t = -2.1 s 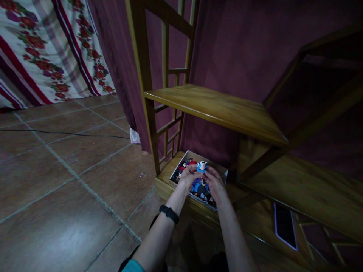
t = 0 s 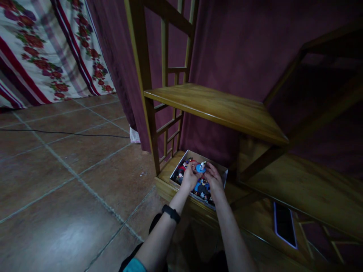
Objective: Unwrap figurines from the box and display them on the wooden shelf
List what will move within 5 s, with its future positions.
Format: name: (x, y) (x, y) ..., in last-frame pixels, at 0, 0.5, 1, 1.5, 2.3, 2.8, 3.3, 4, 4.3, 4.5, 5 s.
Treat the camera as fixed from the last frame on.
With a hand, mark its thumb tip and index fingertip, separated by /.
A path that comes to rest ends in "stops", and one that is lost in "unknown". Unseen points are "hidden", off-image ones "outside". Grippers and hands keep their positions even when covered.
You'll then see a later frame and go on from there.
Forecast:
left hand: (204, 174)/(198, 165) (204, 175)/(200, 166) (202, 173)/(199, 164) (202, 171)/(196, 162) (203, 170)/(200, 162) (206, 171)/(202, 163) (204, 171)/(202, 164) (204, 170)/(204, 164) (203, 169)/(203, 165) (203, 170)/(203, 166) (203, 174)/(206, 166)

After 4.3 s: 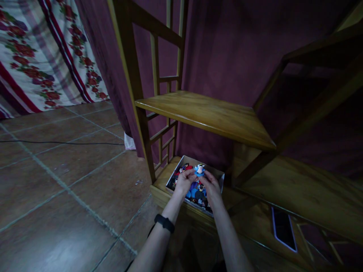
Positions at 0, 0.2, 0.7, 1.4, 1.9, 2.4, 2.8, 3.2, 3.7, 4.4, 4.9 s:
small blue and white figurine: (200, 171) (199, 171) (199, 172) (199, 173) (199, 173) (201, 180) (202, 195) (203, 216) (201, 223) (209, 221) (210, 215)
left hand: (199, 176)/(199, 171) (199, 176)/(199, 172) (200, 180)/(202, 172) (201, 179)/(199, 170) (202, 180)/(200, 171) (201, 187)/(200, 179) (203, 207)/(201, 195) (206, 230)/(203, 213) (204, 243)/(201, 221) (211, 231)/(206, 216) (212, 226)/(207, 213)
right hand: (202, 177)/(203, 170) (201, 178)/(203, 170) (200, 178)/(202, 170) (200, 178)/(201, 170) (201, 178)/(202, 170) (203, 188)/(205, 176) (205, 206)/(205, 194) (208, 226)/(208, 211) (205, 234)/(207, 221) (212, 229)/(213, 216) (213, 223)/(215, 213)

